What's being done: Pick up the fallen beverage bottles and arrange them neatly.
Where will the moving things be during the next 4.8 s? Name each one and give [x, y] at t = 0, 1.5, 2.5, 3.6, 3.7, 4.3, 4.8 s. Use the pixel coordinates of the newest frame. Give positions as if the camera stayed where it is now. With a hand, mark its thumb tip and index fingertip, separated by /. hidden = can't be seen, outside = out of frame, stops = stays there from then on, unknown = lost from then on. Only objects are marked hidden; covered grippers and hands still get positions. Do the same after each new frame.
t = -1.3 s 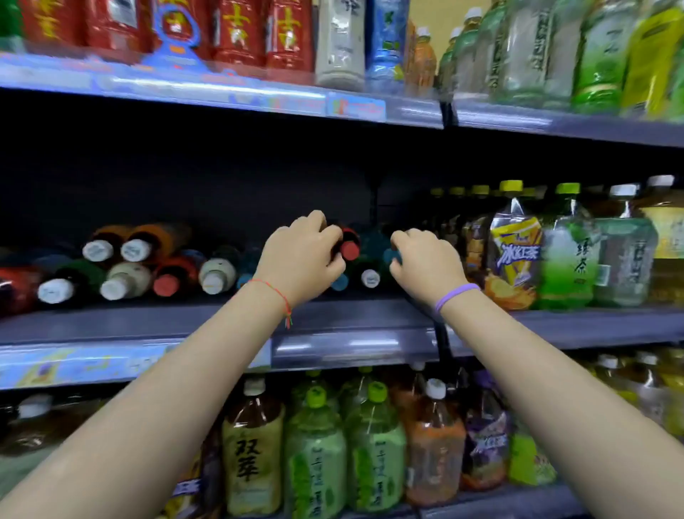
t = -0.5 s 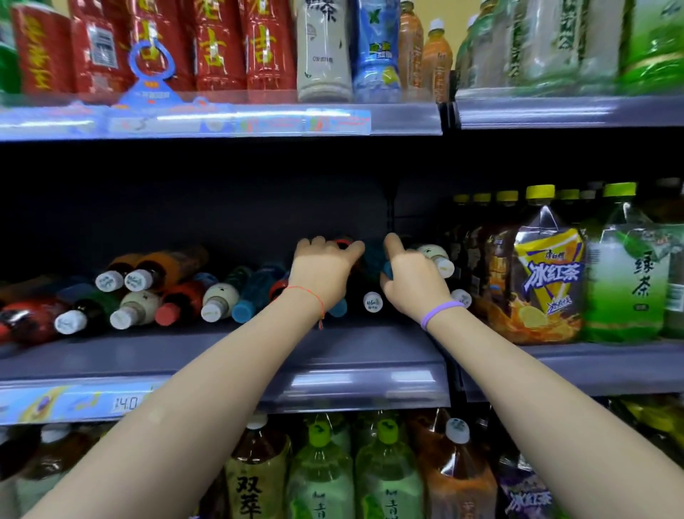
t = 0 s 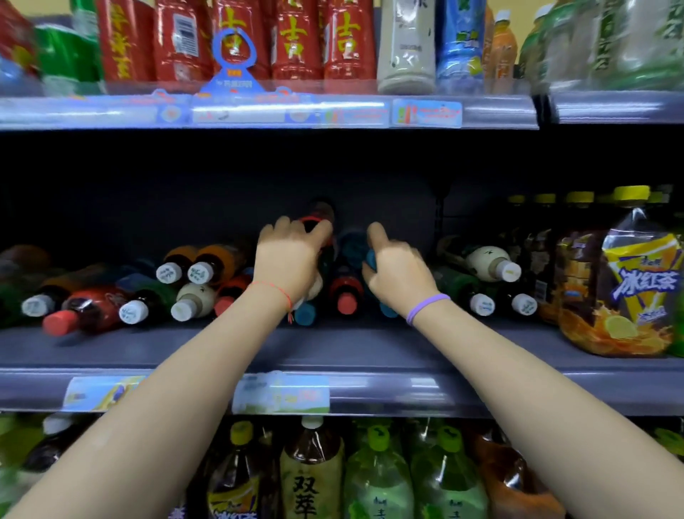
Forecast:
white and green milk tea bottle: [481, 261] [464, 225] [389, 261] [423, 237] [422, 226] [470, 226] [470, 226]
green jasmine tea bottle: [460, 291] [460, 291] [432, 289] [465, 265] [460, 263] [437, 261] [436, 261]
green jasmine tea bottle: hidden hidden [459, 278] hidden hidden hidden [473, 288]
blue drink bottle: [358, 255] [396, 262] stops
red iced tea bottle: [317, 227] [259, 262] stops
left hand: [290, 270]/[305, 242] [448, 266]/[426, 218] [403, 281]/[381, 262] [432, 272]/[415, 258] [431, 275]/[416, 259] [411, 226]/[407, 248] [453, 274]/[426, 265]
right hand: [362, 260]/[366, 229] [518, 201]/[529, 209] [435, 310]/[426, 301] [432, 241]/[448, 235] [425, 255]/[445, 247] [422, 307]/[448, 282] [481, 307]/[478, 309]

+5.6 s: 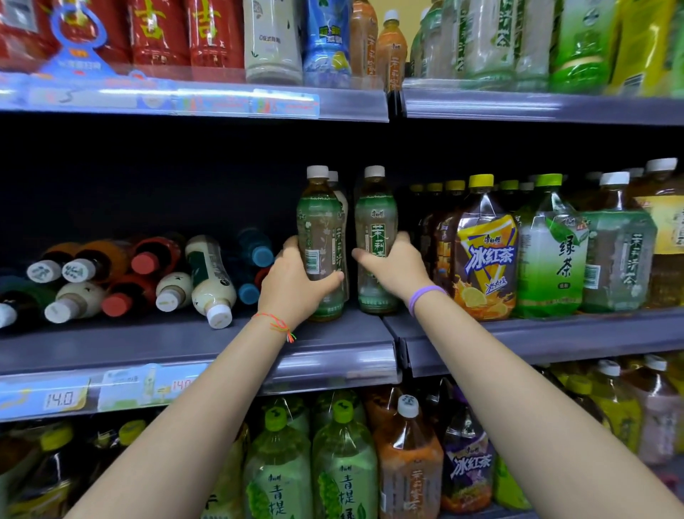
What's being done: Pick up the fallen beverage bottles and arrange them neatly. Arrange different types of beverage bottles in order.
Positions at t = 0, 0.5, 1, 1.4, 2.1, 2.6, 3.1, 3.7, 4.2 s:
green jasmine tea bottle: [376, 242] [357, 244] [357, 246] [356, 246] [362, 245] [358, 241] stops
green jasmine tea bottle: hidden hidden [390, 262] [406, 250] [411, 247] stops
red iced tea bottle: hidden [274, 282] [274, 282] [274, 282] [274, 282] [274, 281] [248, 273] [226, 255] [180, 256]
white and green milk tea bottle: [211, 279] [211, 279] [211, 279] [211, 279] [211, 279] [199, 264] [185, 264] [183, 269] [196, 310]
left hand: [341, 273]/[306, 242] [324, 266]/[304, 252] [368, 281]/[312, 229] [365, 282]/[312, 229] [371, 279]/[354, 250] [240, 311]/[237, 283] [232, 313]/[228, 284] [233, 308]/[230, 283] [214, 252]/[219, 249]
right hand: [355, 248]/[387, 243] [397, 287]/[396, 292] [402, 286]/[389, 272] [409, 173]/[412, 158] [395, 215]/[407, 177] [279, 282]/[284, 270] [290, 277]/[294, 249] [259, 173]/[286, 184] [225, 268]/[251, 271]

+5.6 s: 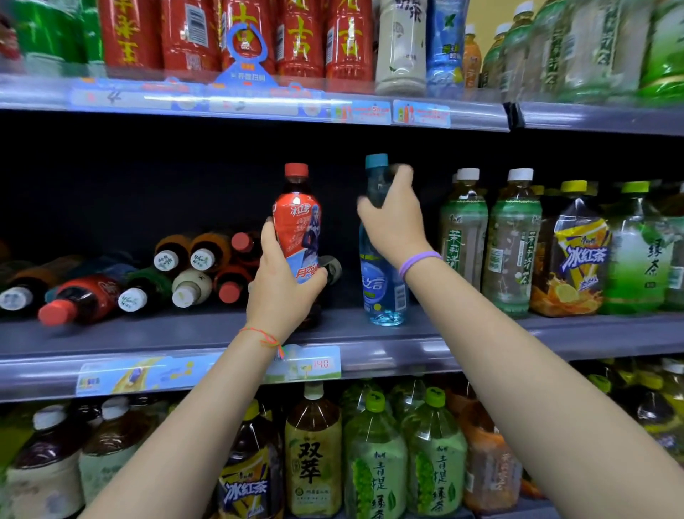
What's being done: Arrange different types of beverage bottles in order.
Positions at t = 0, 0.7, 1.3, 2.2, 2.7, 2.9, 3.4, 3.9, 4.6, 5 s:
red iced tea bottle: [297, 241] [301, 238] [350, 223] stops
blue drink bottle: [382, 246] [356, 238] hidden hidden [354, 180] stops
blue drink bottle: hidden hidden [396, 274] [346, 245] [340, 244] [340, 245] [340, 244] [352, 244] [445, 240] [443, 241]
white and green milk tea bottle: [326, 270] [326, 270] [326, 270] [326, 270] [326, 270] [326, 270] [326, 270] [326, 270] [284, 299] [305, 288]
left hand: [329, 268]/[279, 217] [324, 272]/[294, 243] [334, 261]/[315, 247] [375, 273]/[330, 256] [368, 267]/[319, 255] [367, 268]/[321, 256] [364, 267]/[318, 243] [369, 273]/[340, 247] [340, 274]/[337, 266] [301, 301]/[299, 270]
right hand: [363, 197]/[383, 185] [346, 254]/[368, 258] [394, 289]/[383, 277] [392, 272]/[392, 269] [391, 281]/[373, 263] [386, 232]/[396, 216] [378, 200]/[385, 155] [397, 263]/[382, 223] [422, 256]/[422, 210] [339, 285]/[334, 276]

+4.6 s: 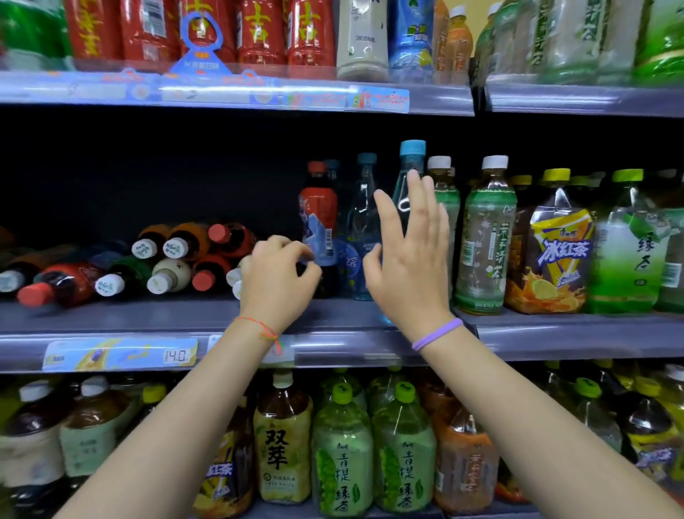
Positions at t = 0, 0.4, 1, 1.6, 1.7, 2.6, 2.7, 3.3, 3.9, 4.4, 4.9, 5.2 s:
white and green milk tea bottle: [242, 287] [271, 277] [253, 261] [276, 226] [279, 226] [280, 209] [280, 209] [280, 209] [280, 209] [280, 209] hidden hidden
white and green milk tea bottle: [235, 275] [235, 275] [235, 275] [235, 275] [235, 275] [243, 266] [246, 271] [244, 228] [310, 238] [314, 243] [311, 230] [311, 230]
red iced tea bottle: [230, 238] [230, 238] [230, 238] [233, 236] [236, 236] [226, 238] [217, 234] [204, 224] [231, 221] [262, 229] [252, 211] [252, 211]
red iced tea bottle: [211, 273] [211, 273] [211, 273] [211, 273] [211, 273] [211, 273] [211, 273] [211, 273] [211, 273] [211, 273] [229, 275] [238, 274]
left hand: [305, 264]/[305, 256] [269, 290]/[271, 260] [260, 261]/[253, 241] [241, 254]/[253, 234] [236, 251]/[250, 235] [227, 240]/[238, 226] [225, 226]/[225, 213] [224, 218]/[214, 207] [259, 164]/[253, 169] [285, 181]/[286, 181] [229, 273]/[242, 261] [228, 277]/[250, 254]
right hand: [382, 247]/[381, 199] [302, 274]/[302, 266] [277, 288]/[265, 242] [271, 214]/[299, 178] [277, 211]/[303, 176] [275, 258]/[257, 244] [274, 275]/[251, 267] [261, 175]/[277, 176] [304, 157]/[326, 153] [302, 205]/[330, 148] [236, 254]/[236, 253] [249, 277]/[235, 267]

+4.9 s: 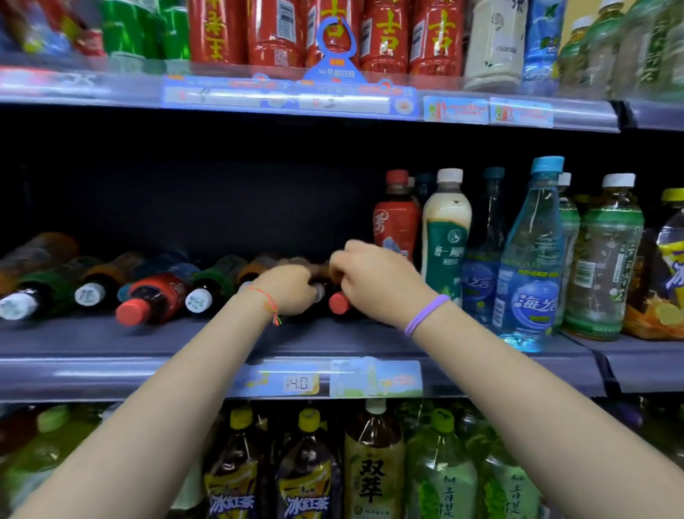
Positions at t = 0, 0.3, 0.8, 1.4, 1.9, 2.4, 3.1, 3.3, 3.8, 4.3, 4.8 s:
red iced tea bottle: [342, 294] [342, 293] [337, 247] [352, 254] [355, 229] [348, 198] hidden hidden hidden hidden hidden
orange honey tea bottle: [269, 252] [269, 252] [306, 284] [316, 282] [301, 268] [286, 246] [342, 249] [345, 219] stops
white and green milk tea bottle: hidden hidden hidden hidden hidden [272, 296] [277, 283] [267, 282] [303, 252] [347, 248] [355, 249]
orange honey tea bottle: [256, 273] [256, 273] [256, 273] [256, 273] [256, 273] [256, 273] [256, 273] [256, 268] [254, 256] [254, 276] [241, 263]
left hand: [316, 290]/[323, 276] [315, 293]/[333, 269] [322, 310]/[317, 274] [321, 308]/[310, 271] [315, 272]/[295, 255] [276, 269]/[271, 276] [266, 318]/[274, 314] [274, 285]/[281, 280] [259, 260]/[270, 255] [258, 301]/[262, 294] [238, 225]/[250, 209]
right hand: [344, 272]/[338, 269] [348, 295]/[328, 283] [327, 228]/[346, 210] [331, 224]/[341, 187] [331, 271]/[325, 230] [280, 239]/[333, 186] [355, 248]/[390, 219] [322, 280]/[319, 244] [276, 261]/[311, 251] [328, 257]/[380, 243] [231, 290]/[263, 234]

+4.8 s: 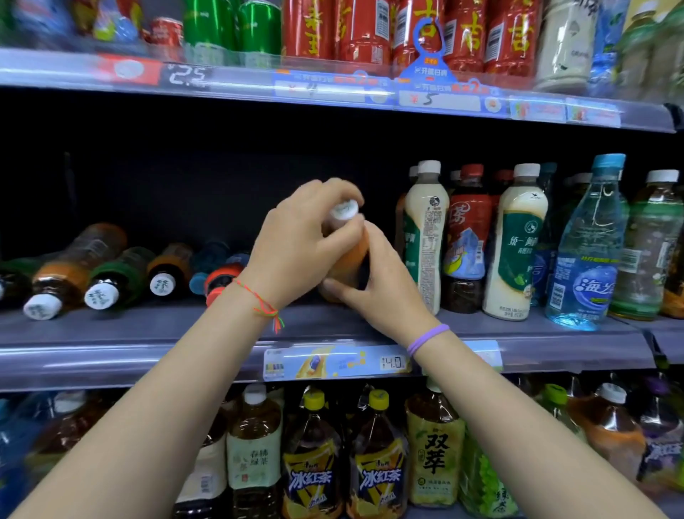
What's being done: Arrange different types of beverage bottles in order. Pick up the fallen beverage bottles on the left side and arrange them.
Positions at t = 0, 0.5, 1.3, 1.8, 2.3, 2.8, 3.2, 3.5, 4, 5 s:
orange honey tea bottle: [344, 251] [380, 245] [395, 240] stops
green jasmine tea bottle: hidden hidden [295, 243] [323, 238] [325, 232] [321, 183] hidden hidden hidden hidden
red iced tea bottle: [224, 280] [224, 280] [242, 276] [253, 274] [238, 280] [295, 237] [314, 232] stops
blue drink bottle: [207, 266] [207, 266] [207, 266] [207, 266] [207, 266] [207, 266] [207, 266] [207, 266] [215, 249] [272, 242]
orange honey tea bottle: [169, 271] [169, 271] [169, 271] [169, 271] [169, 271] [169, 271] [169, 271] [170, 270] [172, 267] [211, 242]
left hand: [358, 216]/[361, 201] [310, 289]/[305, 270] [302, 234]/[297, 204] [265, 279]/[260, 258] [236, 287]/[242, 267] [264, 229]/[260, 212] [285, 288]/[292, 262] [177, 279]/[173, 261] [160, 286]/[177, 274] [216, 178]/[201, 165]
right hand: [323, 278]/[348, 225] [358, 226]/[408, 170] [292, 284]/[304, 239] [296, 236]/[345, 219] [319, 261]/[342, 215] [264, 234]/[297, 222] [290, 237]/[341, 203] [215, 257]/[211, 248] [193, 243]/[196, 228] [231, 202]/[276, 173]

